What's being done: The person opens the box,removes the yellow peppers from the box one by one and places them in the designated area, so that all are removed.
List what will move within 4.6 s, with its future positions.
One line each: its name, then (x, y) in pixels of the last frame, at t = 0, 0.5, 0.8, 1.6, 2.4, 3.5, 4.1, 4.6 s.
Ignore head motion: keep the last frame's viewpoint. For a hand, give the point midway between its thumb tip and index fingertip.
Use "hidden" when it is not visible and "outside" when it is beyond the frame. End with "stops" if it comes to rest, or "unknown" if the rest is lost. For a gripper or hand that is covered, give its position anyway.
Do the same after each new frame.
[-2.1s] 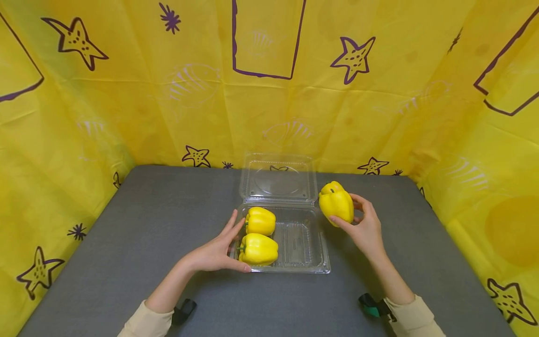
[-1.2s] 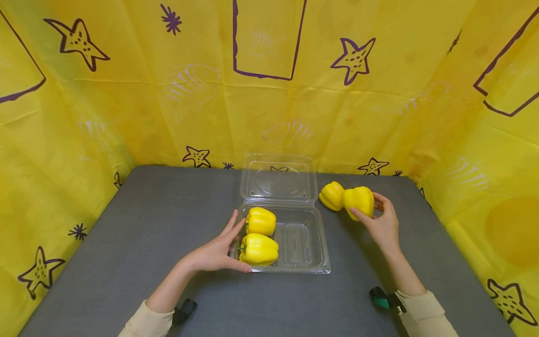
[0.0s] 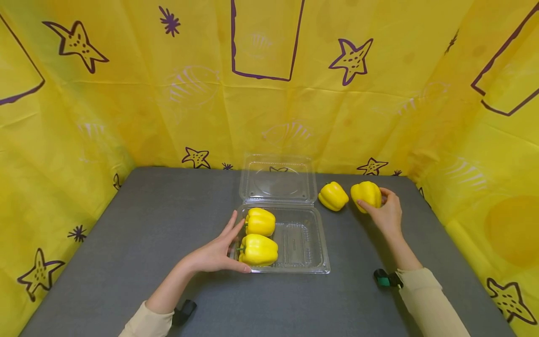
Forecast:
right hand: (370, 195) (366, 195) (364, 195) (361, 196) (362, 196) (355, 195) (329, 205) (307, 215)

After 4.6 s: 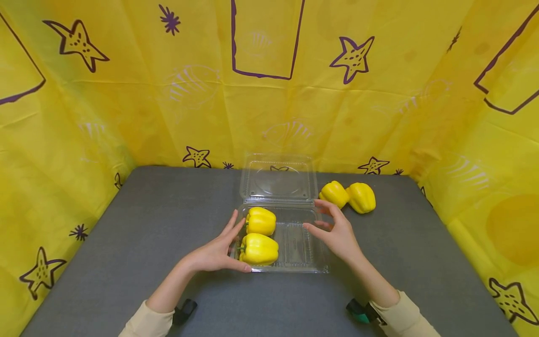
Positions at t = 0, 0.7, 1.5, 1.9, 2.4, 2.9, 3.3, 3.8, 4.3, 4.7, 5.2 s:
right hand: (307, 215) (280, 236) (264, 248) (260, 250) (259, 251) (259, 252) (260, 252) (261, 254) (264, 253) stops

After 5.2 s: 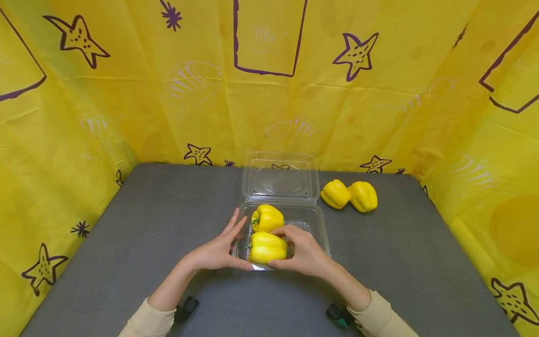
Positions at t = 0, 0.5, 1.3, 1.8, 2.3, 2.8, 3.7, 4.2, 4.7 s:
yellow bell pepper: (269, 247) (270, 247) (277, 246) (287, 241) (301, 229) (316, 219) (344, 207) (361, 204) (375, 200)
right hand: (267, 252) (268, 252) (275, 250) (289, 246) (304, 233) (321, 224) (351, 210) (369, 207) (381, 202)

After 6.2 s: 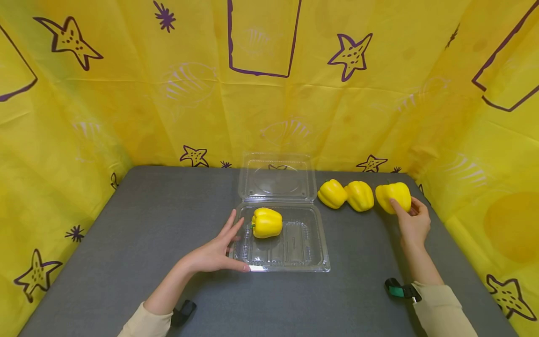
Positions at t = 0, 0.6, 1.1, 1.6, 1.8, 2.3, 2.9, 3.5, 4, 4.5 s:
right hand: (401, 198) (397, 200) (393, 200) (392, 201) (392, 201) (392, 200) (389, 197) (360, 198) (336, 201) (316, 208)

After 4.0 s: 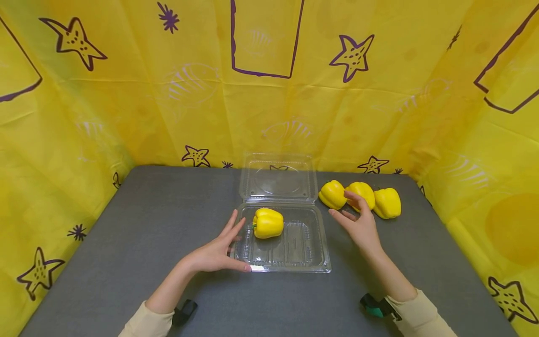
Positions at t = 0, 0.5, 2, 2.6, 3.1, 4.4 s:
right hand: (337, 201) (317, 209) (275, 222) (270, 224) stops

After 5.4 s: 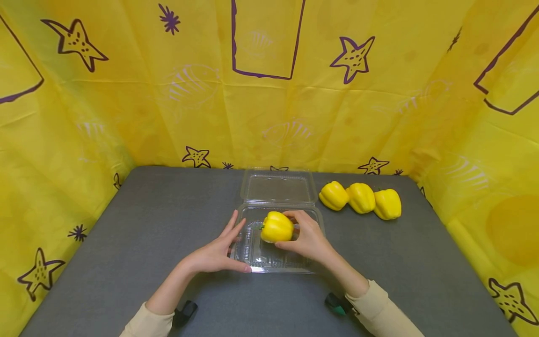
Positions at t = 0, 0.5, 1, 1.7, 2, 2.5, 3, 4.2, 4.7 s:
yellow bell pepper: (277, 227) (287, 225) (299, 222) (321, 214) (333, 211) (353, 210) (373, 208) (412, 207) (421, 208)
right hand: (276, 231) (287, 229) (301, 226) (325, 218) (338, 214) (359, 214) (381, 212) (416, 211) (424, 212)

